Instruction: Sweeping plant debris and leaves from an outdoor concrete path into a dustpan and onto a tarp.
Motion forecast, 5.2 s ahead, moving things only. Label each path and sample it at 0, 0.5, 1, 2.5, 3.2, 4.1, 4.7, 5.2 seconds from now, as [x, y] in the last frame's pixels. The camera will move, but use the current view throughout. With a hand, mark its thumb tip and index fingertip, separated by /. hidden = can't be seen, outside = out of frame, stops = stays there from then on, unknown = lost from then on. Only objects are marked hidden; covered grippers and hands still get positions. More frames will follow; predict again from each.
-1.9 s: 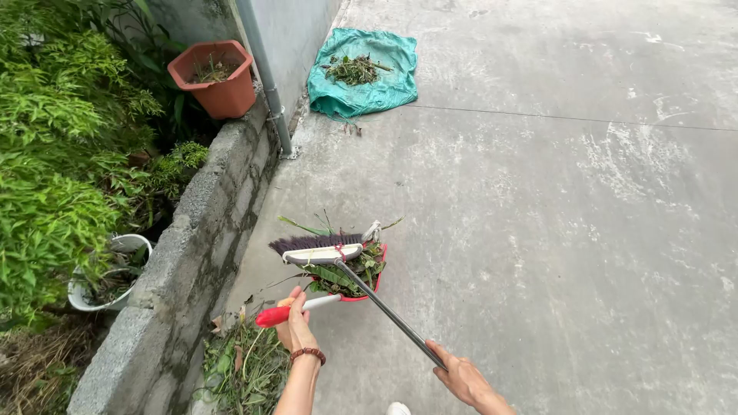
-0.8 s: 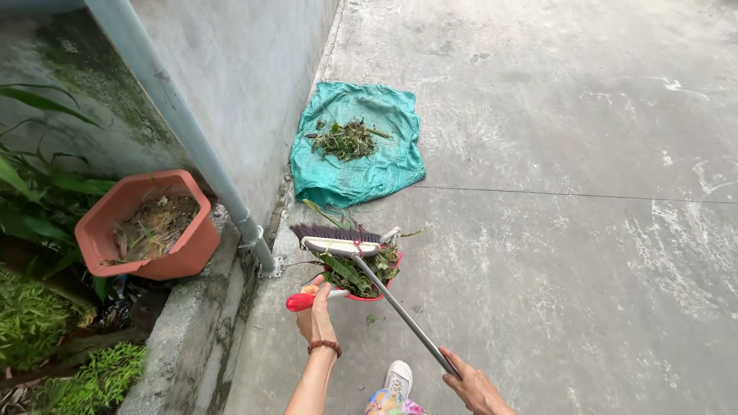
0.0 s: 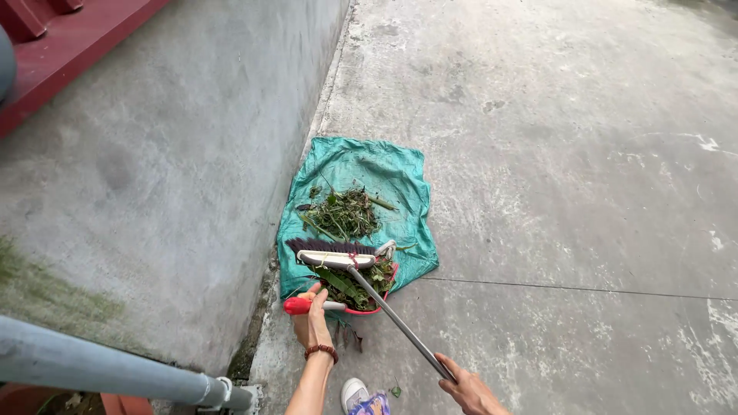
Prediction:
red long-handled dustpan: [353, 304] [350, 243] [345, 222] [336, 217] [333, 191] [335, 191] [335, 182] [326, 173]
broom with dark bristles and metal handle: [386, 309] [390, 250] [400, 221] [395, 201] [401, 203] [401, 197] [399, 196] [395, 198]
bunch of green leaves and weeds: [353, 282] [335, 197] [337, 169] [327, 149] [316, 132] [319, 120] [323, 114] [319, 108]
left hand: [323, 292]/[318, 301] [327, 234]/[325, 244] [328, 214]/[325, 215] [324, 180]/[315, 179] [315, 159]/[307, 159] [311, 163]/[302, 162] [311, 162]/[303, 162] [301, 160]/[294, 162]
right hand: [442, 383]/[439, 358] [434, 312]/[435, 293] [434, 267]/[436, 257] [394, 203]/[398, 208] [400, 207]/[403, 209] [399, 204]/[402, 204] [397, 203]/[401, 202] [393, 206]/[396, 205]

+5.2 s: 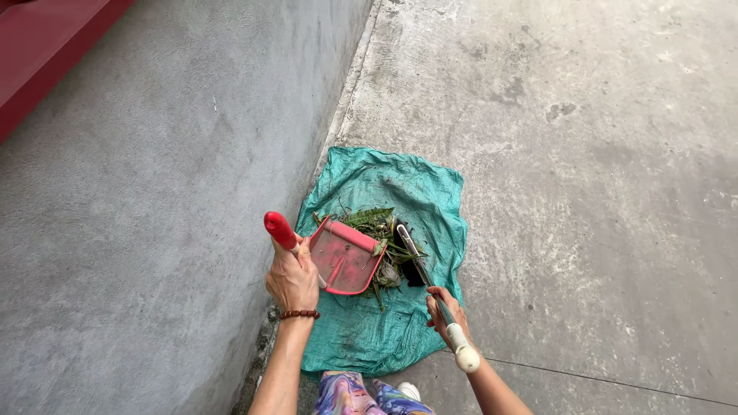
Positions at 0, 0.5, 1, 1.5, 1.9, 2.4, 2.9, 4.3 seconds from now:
red long-handled dustpan: [343, 262] [343, 275] [330, 272] [329, 276] [347, 285] [372, 277] [366, 282] [361, 298]
broom with dark bristles and metal handle: [428, 281] [426, 283] [416, 281] [414, 284] [417, 294] [408, 293] [413, 284] [410, 282]
left hand: [306, 239]/[293, 237] [298, 254]/[288, 254] [272, 257]/[263, 258] [273, 259]/[263, 259] [297, 259]/[287, 259] [350, 267]/[341, 259] [364, 278]/[350, 271] [364, 282]/[349, 271]
right hand: [426, 297]/[428, 289] [426, 298]/[427, 291] [413, 302]/[415, 292] [413, 305]/[415, 294] [419, 310]/[413, 292] [402, 307]/[401, 309] [412, 301]/[419, 308] [412, 300]/[417, 312]

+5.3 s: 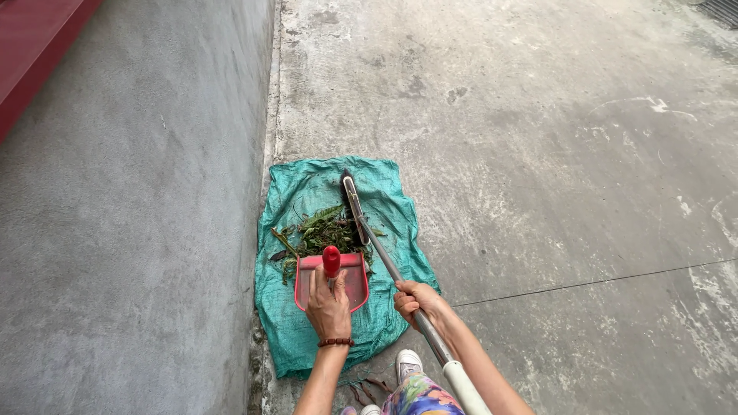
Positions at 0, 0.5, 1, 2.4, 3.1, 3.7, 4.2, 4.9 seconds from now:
red long-handled dustpan: [340, 282] [347, 289] [347, 286] outside outside outside hidden hidden
broom with dark bristles and metal handle: [387, 263] [397, 272] [400, 277] outside outside outside outside hidden
left hand: [342, 271]/[326, 265] [354, 276]/[337, 269] [363, 279]/[345, 272] outside outside outside unknown
right hand: [397, 282]/[404, 290] [410, 294]/[415, 296] [416, 300]/[420, 304] outside outside outside outside unknown

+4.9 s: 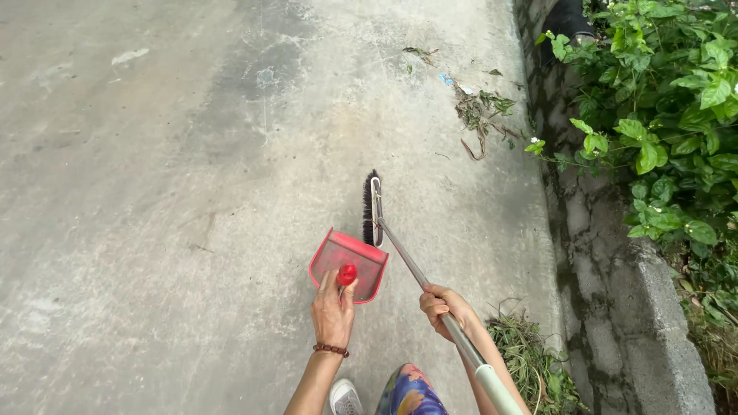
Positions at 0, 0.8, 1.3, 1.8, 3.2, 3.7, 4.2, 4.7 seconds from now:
red long-handled dustpan: [348, 267] [356, 93] [374, 26] outside outside outside outside outside
broom with dark bristles and metal handle: [411, 263] [410, 136] [413, 73] [423, 34] [483, 23] [487, 17] outside outside
pile of leaves, dry stalks and paper scraps: [479, 113] [479, 113] [479, 113] [479, 113] [479, 113] [479, 113] [479, 113] [489, 91]
left hand: [354, 277]/[345, 269] [344, 99]/[341, 100] [361, 26]/[359, 25] outside outside outside outside outside
right hand: [428, 282]/[434, 292] [420, 150]/[424, 155] [420, 83]/[424, 85] [426, 42]/[429, 43] [480, 31]/[477, 30] [487, 25]/[484, 23] [488, 3]/[483, 1] outside

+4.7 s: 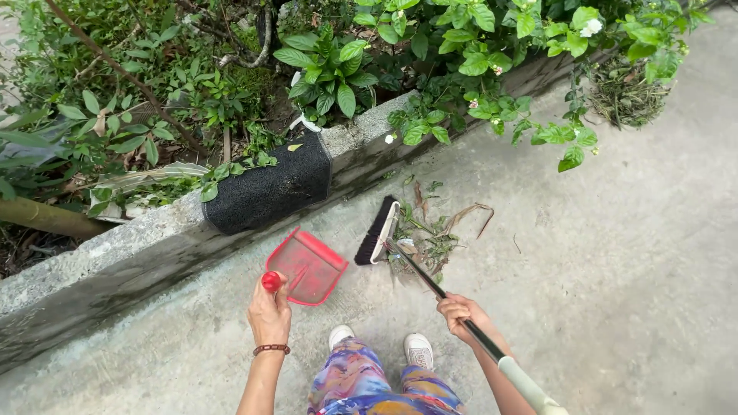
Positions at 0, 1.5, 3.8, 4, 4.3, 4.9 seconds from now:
red long-handled dustpan: [304, 269] [363, 257] hidden [343, 309] [363, 292] [360, 288]
broom with dark bristles and metal handle: [424, 277] [437, 271] [428, 283] [437, 306] [466, 327] [467, 316]
pile of leaves, dry stalks and paper scraps: [424, 240] [390, 267] [395, 283] [396, 280] [414, 273] [412, 254]
left hand: [282, 285]/[281, 280] [332, 278]/[333, 275] unknown
right hand: [449, 292]/[454, 301] [448, 290]/[442, 289] [431, 321]/[430, 315] [450, 356]/[452, 328] [473, 379]/[481, 357] [464, 332]/[470, 336]

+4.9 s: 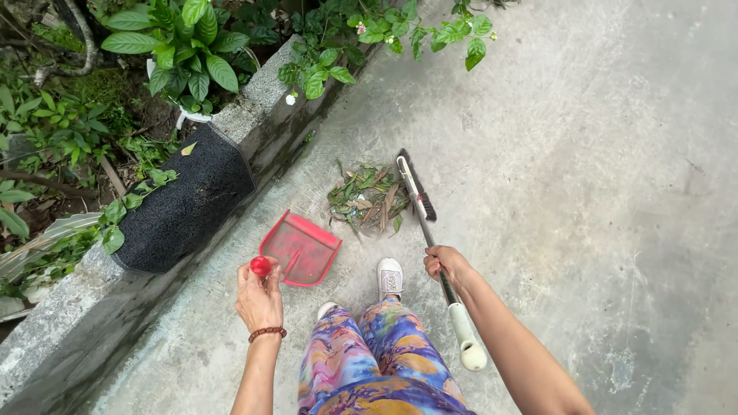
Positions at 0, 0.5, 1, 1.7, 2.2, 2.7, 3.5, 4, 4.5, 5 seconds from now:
red long-handled dustpan: [299, 250] [288, 251] [290, 226] [285, 235] [291, 249] [288, 250] [295, 259] [297, 252] [298, 253] [307, 260]
broom with dark bristles and metal handle: [427, 233] [420, 218] [411, 185] [405, 236] [410, 238] [393, 217] [393, 230] [413, 225] [402, 269] [361, 293]
pile of leaves, dry stalks and paper scraps: [368, 198] [368, 198] [368, 198] [346, 209] [347, 220] [341, 217] [347, 217] [347, 210] [345, 218] [317, 243]
left hand: [277, 270]/[273, 265] [272, 267]/[270, 262] [261, 260]/[256, 258] [262, 254]/[258, 251] [258, 252]/[254, 248] [265, 269]/[262, 265] [264, 270]/[263, 269] [261, 261]/[259, 257] [268, 254]/[266, 249] [286, 254]/[282, 249]
right hand: [428, 249]/[434, 251] [427, 255]/[436, 241] [423, 222]/[430, 207] [467, 298]/[466, 274] [454, 290]/[452, 264] [445, 277]/[443, 253] [441, 264]/[425, 244] [446, 285]/[452, 267] [413, 325]/[424, 308] [373, 349]/[381, 327]

